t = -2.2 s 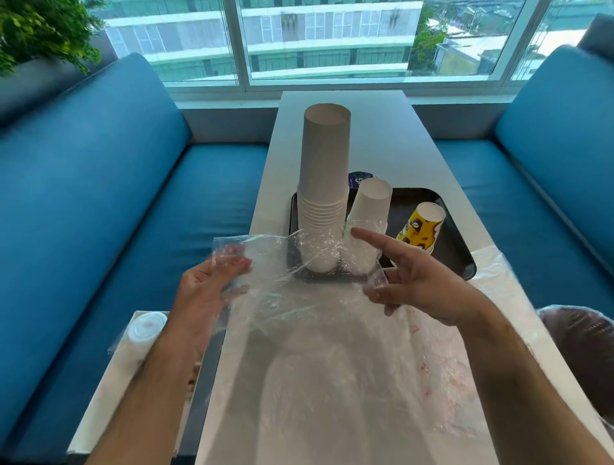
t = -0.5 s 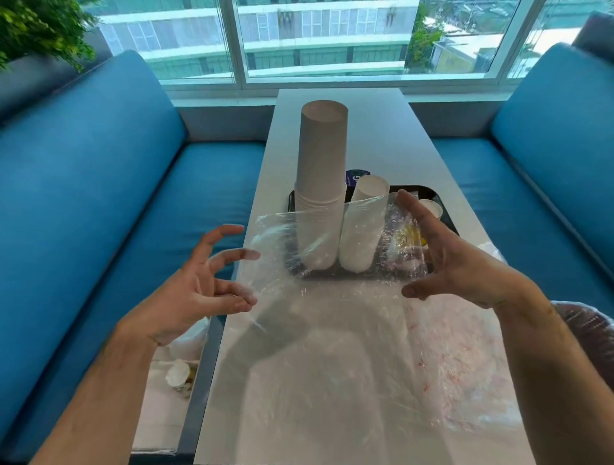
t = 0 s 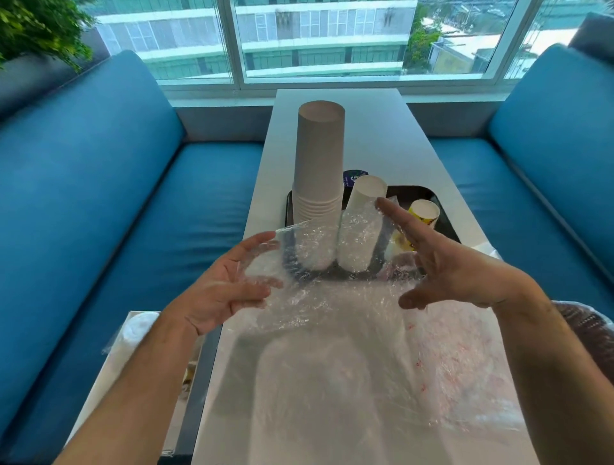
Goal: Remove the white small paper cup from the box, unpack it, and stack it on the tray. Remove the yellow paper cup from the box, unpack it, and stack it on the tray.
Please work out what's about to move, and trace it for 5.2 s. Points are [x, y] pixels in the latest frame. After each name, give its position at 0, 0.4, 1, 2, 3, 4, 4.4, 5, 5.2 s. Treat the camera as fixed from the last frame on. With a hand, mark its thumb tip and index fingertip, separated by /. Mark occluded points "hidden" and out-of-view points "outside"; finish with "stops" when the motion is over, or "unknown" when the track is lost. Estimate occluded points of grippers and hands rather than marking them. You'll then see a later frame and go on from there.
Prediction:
empty clear plastic sleeve: [331, 264] [340, 257] [334, 254] [455, 338] [467, 355] [452, 348] stops
left hand: [276, 297]/[279, 238] [268, 306]/[268, 213] [286, 285]/[329, 223] [428, 325]/[429, 274] [435, 349]/[467, 316] [410, 323]/[424, 287] [275, 328]/[277, 309] [166, 399]/[164, 370] [188, 390]/[187, 361]
right hand: [396, 306]/[379, 201] [406, 304]/[395, 203] [347, 272]/[334, 244] [476, 330]/[482, 311] [440, 367]/[442, 329] [413, 357]/[414, 316] [292, 333]/[283, 315] [173, 386]/[182, 389] [171, 384]/[187, 395]

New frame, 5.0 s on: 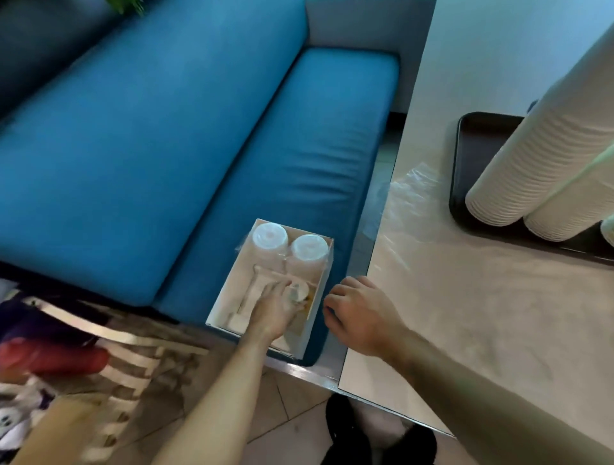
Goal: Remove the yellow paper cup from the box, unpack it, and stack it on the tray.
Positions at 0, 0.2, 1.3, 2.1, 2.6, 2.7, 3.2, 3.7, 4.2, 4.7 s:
plastic-wrapped stack of yellow cups: [299, 294] [305, 299] [285, 277] [488, 258] [583, 239] [594, 244] outside outside outside outside
left hand: [294, 310]/[291, 283] [310, 307]/[309, 280] [273, 291]/[268, 272] [494, 293]/[528, 187] [579, 286]/[582, 168] [603, 290]/[604, 169] outside outside outside outside
right hand: [320, 307]/[322, 310] [321, 305]/[327, 317] [310, 284]/[327, 256] [462, 265]/[460, 256] outside outside outside outside outside outside

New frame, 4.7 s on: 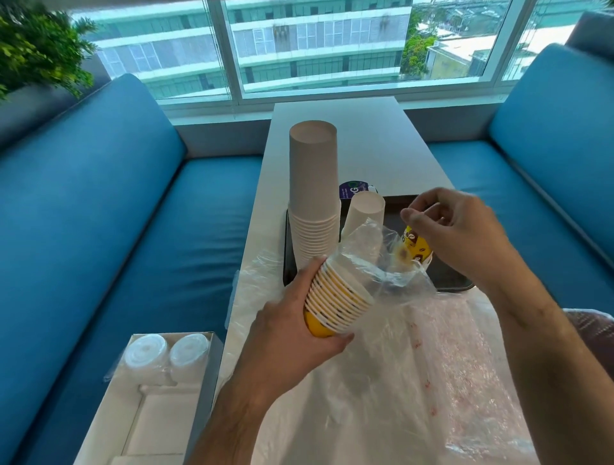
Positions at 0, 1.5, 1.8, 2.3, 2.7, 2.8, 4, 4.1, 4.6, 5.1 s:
plastic-wrapped stack of yellow cups: [336, 299] [334, 300] [318, 301] [305, 293] [305, 282] [305, 283] [301, 288] [300, 288] [312, 298] [328, 304]
yellow paper cup: hidden [345, 280] [350, 272] [366, 268] [404, 252] [425, 231] [416, 238] [415, 241] [424, 239] [424, 239]
left hand: [360, 337]/[323, 252] [354, 327]/[321, 255] [346, 324]/[305, 252] [339, 314]/[290, 249] [340, 302]/[289, 243] [338, 301]/[287, 241] [332, 305]/[284, 250] [330, 306]/[282, 252] [336, 324]/[298, 262] [354, 330]/[315, 260]
right hand: [403, 203]/[405, 211] [349, 284]/[337, 276] [367, 276]/[352, 261] [367, 292]/[370, 232] [380, 278]/[402, 231] [392, 252]/[428, 212] [401, 222]/[427, 213] [397, 227]/[427, 217] [416, 211]/[434, 194] [370, 289]/[352, 281]

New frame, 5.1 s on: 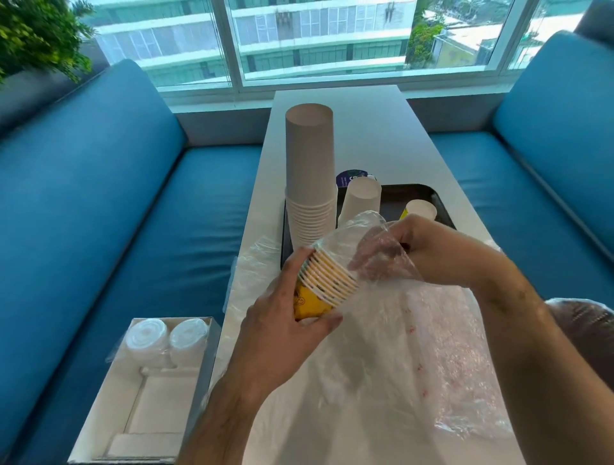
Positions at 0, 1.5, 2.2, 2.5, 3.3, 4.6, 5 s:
plastic-wrapped stack of yellow cups: [321, 285] [303, 278] [307, 280] [308, 280] [315, 281] [316, 295] [308, 291]
yellow paper cup: hidden [386, 253] [435, 195] [418, 210] [408, 224] stops
yellow paper cup: hidden hidden hidden hidden hidden [352, 255] [362, 247]
left hand: [347, 311]/[309, 242] [338, 296]/[291, 229] [338, 301]/[293, 236] [339, 304]/[297, 237] [347, 310]/[307, 239] [351, 319]/[309, 250] [342, 319]/[300, 250]
right hand: [363, 271]/[346, 263] [366, 289]/[370, 235] [408, 221]/[435, 187] [396, 230]/[426, 198] [397, 234]/[427, 215] [348, 276]/[334, 262] [364, 261]/[386, 228]

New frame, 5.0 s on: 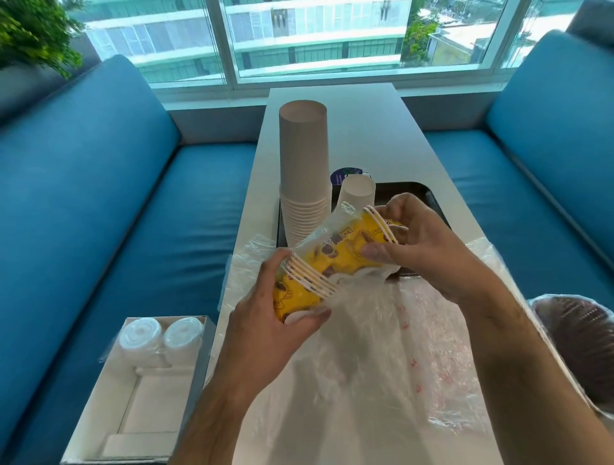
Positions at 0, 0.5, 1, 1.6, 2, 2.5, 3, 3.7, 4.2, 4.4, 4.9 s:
yellow paper cup: [353, 243] [362, 272] [423, 183] [397, 218] [399, 216] [401, 208] stops
yellow paper cup: hidden hidden hidden hidden hidden hidden hidden [329, 244] [342, 249] [348, 262] [374, 266]
left hand: [336, 315]/[293, 247] [330, 301]/[286, 236] [330, 300]/[285, 239] [325, 298]/[279, 238] [328, 301]/[284, 236] [340, 306]/[297, 241] [338, 304]/[298, 244] [337, 307]/[297, 247] [328, 308]/[285, 246] [329, 312]/[288, 249] [326, 302]/[280, 239]
right hand: [357, 258]/[379, 225] [354, 304]/[345, 249] [396, 202]/[431, 170] [376, 231]/[410, 208] [376, 230]/[417, 211] [366, 223]/[353, 219] [336, 271]/[337, 261] [336, 267]/[323, 258] [356, 265]/[371, 235] [357, 285]/[354, 238] [365, 294]/[365, 248]

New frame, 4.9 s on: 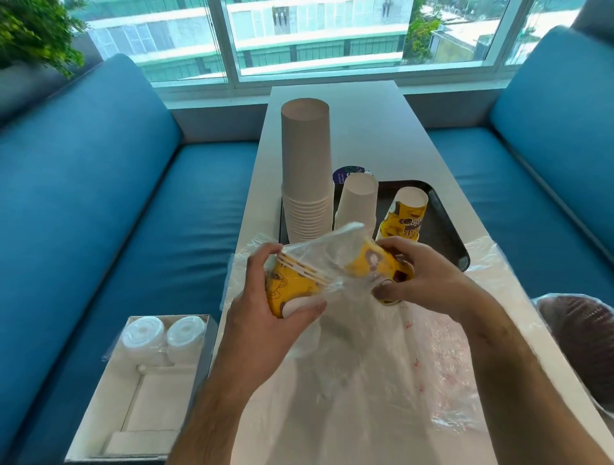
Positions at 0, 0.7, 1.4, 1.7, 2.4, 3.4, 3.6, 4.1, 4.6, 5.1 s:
plastic-wrapped stack of yellow cups: [294, 286] [294, 290] [297, 292] [299, 289] [306, 292] [307, 299] [307, 300] [305, 307] [299, 303] [289, 292]
yellow paper cup: [377, 266] [417, 190] [404, 210] stops
yellow paper cup: hidden hidden hidden hidden hidden [321, 273] [322, 273] [338, 266] [334, 253] [355, 260]
left hand: [329, 302]/[283, 238] [326, 306]/[280, 242] [332, 317]/[290, 244] [335, 314]/[296, 243] [343, 315]/[301, 251] [343, 314]/[306, 253] [342, 313]/[305, 249] [340, 326]/[302, 265] [339, 318]/[291, 257] [331, 305]/[280, 247]
right hand: [368, 293]/[368, 247] [392, 200]/[432, 175] [387, 222]/[418, 203] [402, 214]/[439, 200] [331, 278]/[330, 278] [327, 273]/[319, 270] [331, 269]/[316, 269] [345, 246]/[342, 257] [355, 243]/[345, 248] [368, 289]/[359, 231]

